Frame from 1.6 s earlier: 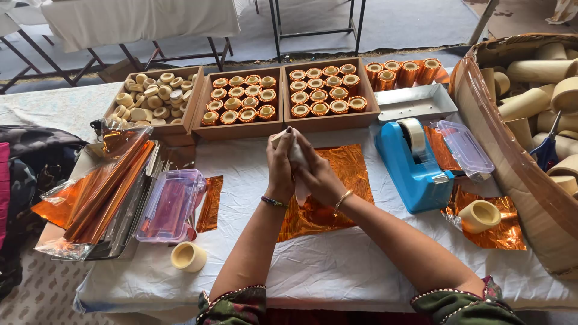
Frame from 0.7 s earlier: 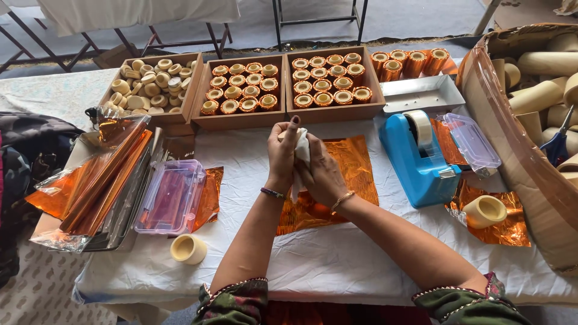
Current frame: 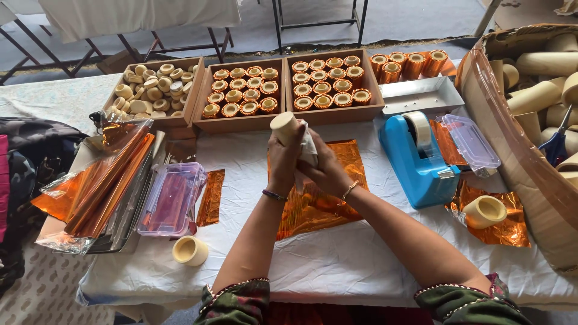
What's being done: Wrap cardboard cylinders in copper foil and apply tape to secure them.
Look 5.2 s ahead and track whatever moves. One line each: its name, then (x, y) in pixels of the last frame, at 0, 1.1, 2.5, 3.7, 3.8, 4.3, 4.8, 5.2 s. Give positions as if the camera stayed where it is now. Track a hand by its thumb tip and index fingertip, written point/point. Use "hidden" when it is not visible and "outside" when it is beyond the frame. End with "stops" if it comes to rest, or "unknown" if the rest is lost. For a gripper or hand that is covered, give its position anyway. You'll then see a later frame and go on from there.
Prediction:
beige cardboard cylinder: (287, 131) (295, 139) (297, 153) stops
left hand: (301, 127)/(298, 123) (291, 122)/(292, 140) (294, 134)/(292, 133) (293, 128)/(295, 145) (292, 128)/(295, 144) (289, 126)/(291, 145) (291, 128)/(294, 144) (291, 127)/(292, 135)
right hand: (296, 164)/(302, 127) (308, 155)/(309, 129) (302, 178)/(303, 149) (301, 175)/(302, 141) (304, 172)/(299, 152) (298, 172)/(296, 147) (297, 175)/(296, 150) (300, 179)/(305, 140)

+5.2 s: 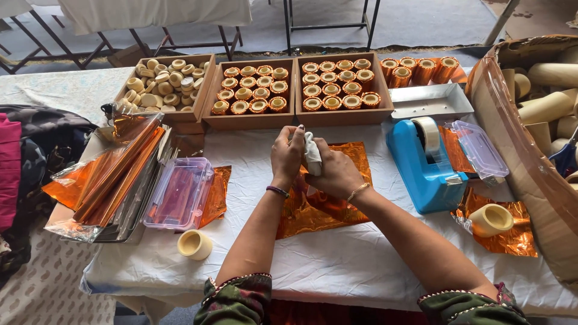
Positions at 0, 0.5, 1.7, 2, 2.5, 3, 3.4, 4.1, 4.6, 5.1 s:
beige cardboard cylinder: (303, 152) hidden (288, 159) (292, 142) (300, 144) (310, 147) (319, 149) (308, 146) (304, 151) hidden
white wiping cloth: (312, 154) (311, 154) (304, 169) (304, 137) (316, 148) (320, 147) (330, 152) (323, 151) (316, 151) (308, 155)
left hand: (300, 127)/(301, 135) (302, 130)/(303, 136) outside (362, 193)/(378, 173) (305, 126)/(304, 137) (309, 127)/(303, 130) (315, 128)/(311, 131) (303, 127)/(301, 122) (296, 129)/(299, 124) (290, 126)/(297, 137)
right hand: (307, 178)/(313, 140) (307, 178)/(313, 140) (296, 183)/(295, 150) (298, 171)/(301, 141) (315, 166)/(316, 131) (312, 170)/(314, 138) (318, 171)/(314, 147) (311, 170)/(308, 145) (309, 173)/(308, 143) (306, 175)/(301, 131)

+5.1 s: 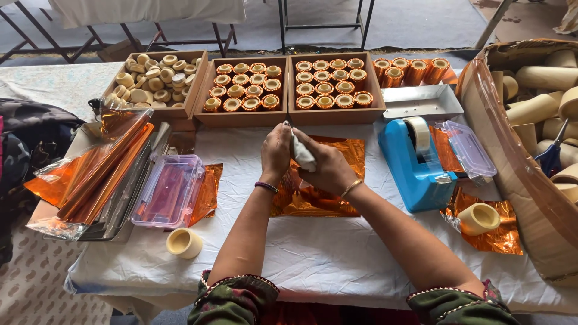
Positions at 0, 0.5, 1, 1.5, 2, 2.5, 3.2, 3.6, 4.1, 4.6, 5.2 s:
white wiping cloth: (303, 153) (305, 149) (304, 150) (304, 148) (301, 148) (305, 148) (311, 146) (311, 145) (312, 146) (308, 148) (314, 147)

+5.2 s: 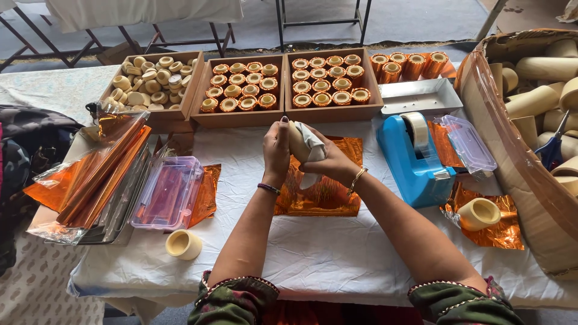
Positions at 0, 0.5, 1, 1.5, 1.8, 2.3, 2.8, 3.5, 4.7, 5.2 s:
beige cardboard cylinder: (297, 142) (294, 144) (298, 142) (295, 143) (291, 140) (284, 134) (295, 131) (272, 127) (332, 143) (332, 143)
white wiping cloth: (313, 146) (307, 147) (311, 147) (309, 147) (301, 151) (304, 149) (313, 147) (331, 127) (350, 123) (357, 121)
left hand: (283, 119)/(292, 134) (284, 119)/(287, 128) (285, 120)/(283, 122) (283, 120)/(290, 133) (287, 120)/(295, 135) (294, 120)/(293, 134) (313, 126)/(295, 127) (247, 113)/(260, 112) (340, 155)/(328, 131) (340, 154)/(328, 145)
right hand: (301, 169)/(298, 125) (295, 172)/(297, 124) (298, 171)/(298, 123) (297, 172)/(297, 123) (299, 171)/(297, 123) (298, 171)/(302, 119) (295, 165)/(308, 123) (319, 131)/(327, 114) (343, 118)/(347, 117) (346, 115)/(349, 115)

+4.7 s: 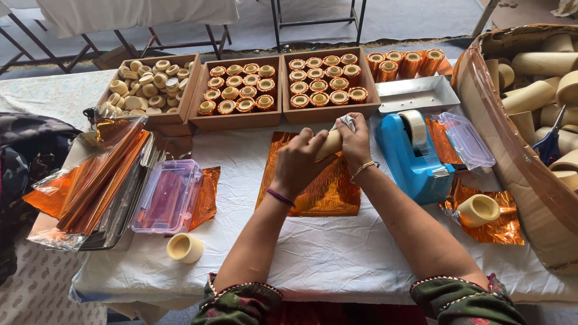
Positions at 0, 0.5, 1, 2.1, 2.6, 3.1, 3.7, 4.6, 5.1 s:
beige cardboard cylinder: (329, 144) (328, 143) (331, 144) (278, 125) (272, 127) (279, 129) (274, 132) (274, 131) (294, 134)
white wiping cloth: (347, 124) (353, 122) (353, 113) (291, 123) (287, 135) (288, 137) (296, 151) (308, 131) (306, 168)
left hand: (336, 155)/(324, 132) (337, 154)/(325, 146) (329, 144)/(334, 133) (268, 123)/(279, 118) (257, 122)/(266, 114) (263, 123)/(271, 124) (283, 125)/(271, 128) (265, 118)/(250, 108) (290, 126)/(292, 119)
right hand: (340, 119)/(344, 117) (342, 115)/(345, 116) (356, 107)/(353, 103) (290, 153)/(284, 126) (284, 163)/(281, 134) (291, 152)/(294, 124) (301, 142)/(287, 146) (314, 136)/(311, 124) (308, 139)/(299, 131)

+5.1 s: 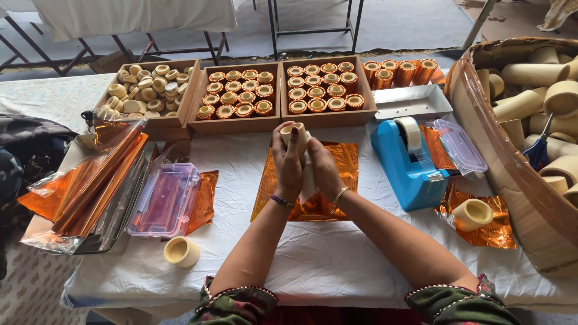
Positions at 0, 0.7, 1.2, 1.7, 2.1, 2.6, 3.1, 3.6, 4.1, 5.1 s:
beige cardboard cylinder: (294, 138) (304, 140) (304, 140) (292, 141) (287, 137) (315, 159) (318, 157) (379, 95) (375, 90) (306, 153)
white wiping cloth: (307, 172) (319, 160) (313, 157) (306, 154) (298, 164) (409, 82) (461, 131) stops
copper foil sheet: (308, 181) (308, 181) (308, 181) (308, 181) (308, 181) (308, 181) (308, 181) (309, 179) (315, 157) (285, 177)
left hand: (291, 130)/(292, 123) (300, 133)/(297, 126) (294, 133)/(298, 133) (292, 132)/(293, 129) (277, 129)/(282, 130) (301, 134)/(305, 135) (300, 135)/(309, 132) (347, 201)/(347, 196) (287, 134)/(287, 128) (280, 184)/(281, 149)
right hand: (309, 143)/(299, 135) (322, 130)/(313, 140) (317, 136)/(305, 137) (309, 140)/(301, 131) (297, 151)/(299, 129) (396, 103)/(395, 83) (323, 172)/(306, 141) (380, 89)/(382, 84) (374, 87)/(393, 66) (313, 163)/(323, 149)

